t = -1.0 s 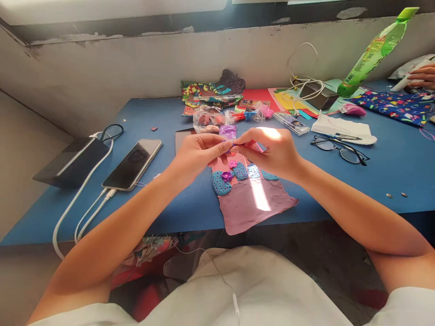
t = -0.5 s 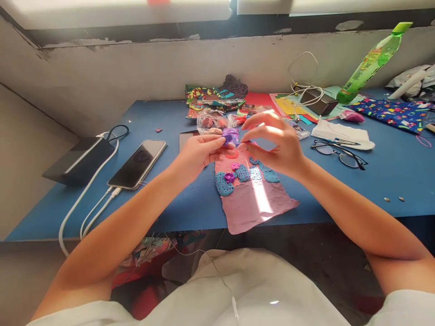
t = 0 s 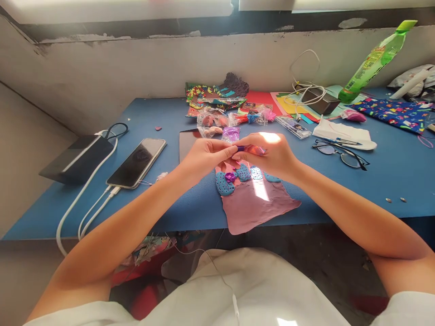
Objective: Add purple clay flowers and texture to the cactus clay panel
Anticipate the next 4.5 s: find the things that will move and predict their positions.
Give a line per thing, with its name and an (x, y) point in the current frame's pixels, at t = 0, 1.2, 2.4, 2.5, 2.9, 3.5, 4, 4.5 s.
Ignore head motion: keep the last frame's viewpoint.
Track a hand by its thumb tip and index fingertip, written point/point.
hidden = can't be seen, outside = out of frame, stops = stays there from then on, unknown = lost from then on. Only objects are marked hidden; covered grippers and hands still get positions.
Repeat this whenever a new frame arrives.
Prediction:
small piece of dark purple clay: (241, 149) (235, 142) (231, 133) (235, 143) (233, 150) (236, 142) (234, 141) (239, 141)
left hand: (242, 148)/(242, 157) (238, 141)/(234, 146) (228, 129)/(227, 134) (236, 135)/(236, 141) (249, 151)/(244, 159) (237, 141)/(235, 157) (240, 131)/(234, 153) (238, 138)/(229, 155)
right hand: (234, 154)/(233, 149) (240, 140)/(238, 141) (241, 141)/(238, 134) (234, 152)/(230, 139) (239, 155)/(225, 147) (238, 142)/(240, 142) (235, 149)/(233, 134) (240, 142)/(242, 142)

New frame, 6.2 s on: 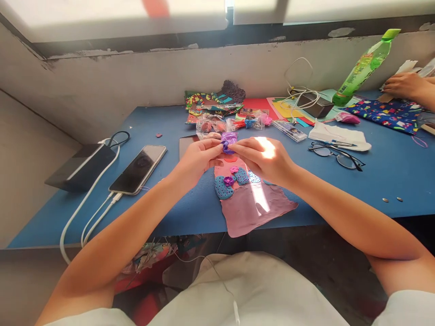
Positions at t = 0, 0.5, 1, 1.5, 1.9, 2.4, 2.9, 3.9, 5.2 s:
small piece of dark purple clay: (227, 147) (230, 155) (237, 159) (232, 147) (233, 151) (236, 155) (227, 152) (224, 150) (230, 154)
left hand: (233, 144)/(230, 148) (237, 145)/(238, 163) (247, 156)/(230, 168) (235, 149)/(228, 154) (239, 146)/(236, 154) (243, 152)/(237, 160) (237, 148)/(227, 161) (237, 152)/(230, 163) (239, 153)/(234, 150)
right hand: (240, 154)/(226, 150) (236, 157)/(230, 155) (232, 166)/(234, 153) (241, 147)/(242, 147) (235, 154)/(231, 149) (239, 159)/(221, 148) (235, 156)/(230, 150) (240, 152)/(233, 150) (228, 164)/(223, 143)

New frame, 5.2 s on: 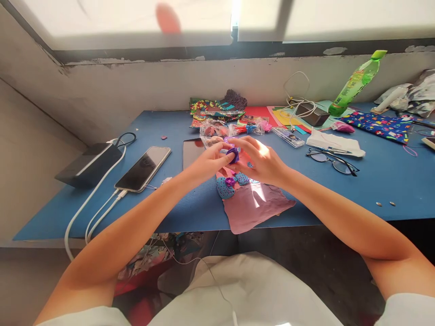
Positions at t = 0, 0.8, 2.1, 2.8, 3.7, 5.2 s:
small piece of dark purple clay: (233, 155) (236, 154) (236, 160) (233, 143) (238, 156) (235, 159)
left hand: (241, 154)/(236, 152) (234, 158)/(236, 157) (239, 155)/(239, 162) (225, 140)/(224, 144) (238, 156)/(236, 164) (243, 161)/(237, 169)
right hand: (231, 164)/(227, 144) (235, 158)/(235, 154) (234, 162)/(232, 158) (243, 146)/(241, 145) (236, 159)/(233, 158) (231, 163)/(244, 165)

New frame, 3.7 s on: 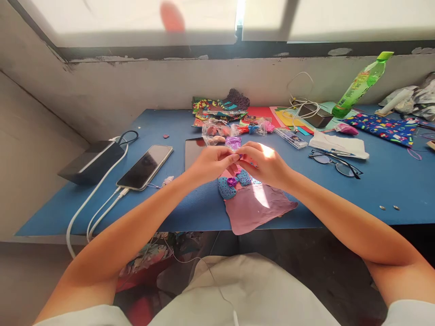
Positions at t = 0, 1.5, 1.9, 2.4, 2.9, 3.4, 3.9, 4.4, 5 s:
small piece of dark purple clay: (240, 157) (238, 160) (240, 158) (238, 158) (237, 163) (237, 163) (238, 162) (248, 149) (243, 138)
left hand: (240, 156)/(238, 165) (245, 162)/(239, 170) (236, 159)/(230, 170) (150, 121)/(146, 120) (169, 155)/(161, 141) (168, 156)/(157, 148) (174, 154)/(155, 136) (250, 138)/(242, 157) (234, 135)/(232, 147)
right hand: (238, 160)/(235, 158) (233, 164)/(247, 166) (233, 164)/(237, 159) (234, 163)/(239, 159) (231, 168)/(234, 164) (232, 168)/(234, 164) (232, 166)/(236, 163) (240, 152)/(245, 150) (250, 138)/(249, 142)

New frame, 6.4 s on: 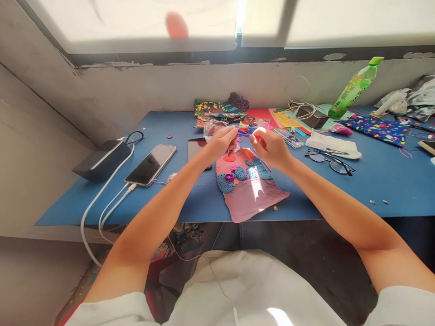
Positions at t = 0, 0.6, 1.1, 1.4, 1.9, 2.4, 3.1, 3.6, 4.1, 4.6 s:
small piece of dark purple clay: (243, 134) (246, 146) (244, 142) (241, 135) (247, 145) (243, 139) (248, 145) (244, 146) (245, 138) (245, 144)
left hand: (237, 130)/(233, 140) (242, 142)/(238, 153) (243, 140)/(239, 150) (233, 126)/(230, 136) (245, 144)/(240, 153) (238, 134)/(234, 144) (247, 141)/(241, 158) (244, 148)/(240, 155) (242, 130)/(237, 145) (242, 140)/(237, 152)
right hand: (249, 136)/(253, 144) (242, 148)/(249, 148) (245, 145)/(246, 149) (249, 141)/(248, 144) (243, 145)/(251, 148) (246, 142)/(249, 145) (241, 147)/(253, 152) (243, 151)/(248, 151) (247, 141)/(250, 147) (245, 147)/(245, 150)

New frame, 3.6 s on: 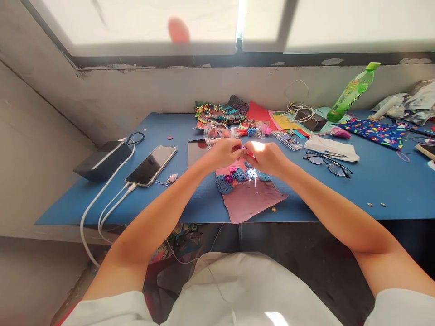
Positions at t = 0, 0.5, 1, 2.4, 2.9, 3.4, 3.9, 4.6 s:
small piece of dark purple clay: (243, 149) (244, 140) (244, 146) hidden hidden hidden (248, 149) (249, 150)
left hand: (244, 150)/(239, 157) (242, 133)/(236, 148) (241, 142)/(236, 154) (247, 147)/(242, 161) (252, 153)/(247, 165) (258, 145)/(252, 165) (253, 138)/(249, 159) (255, 140)/(251, 159)
right hand: (242, 153)/(247, 153) (246, 143)/(249, 149) (244, 149)/(244, 152) (240, 152)/(249, 158) (246, 155)/(246, 154) (247, 153)/(246, 159) (242, 149)/(245, 154) (238, 154)/(244, 153)

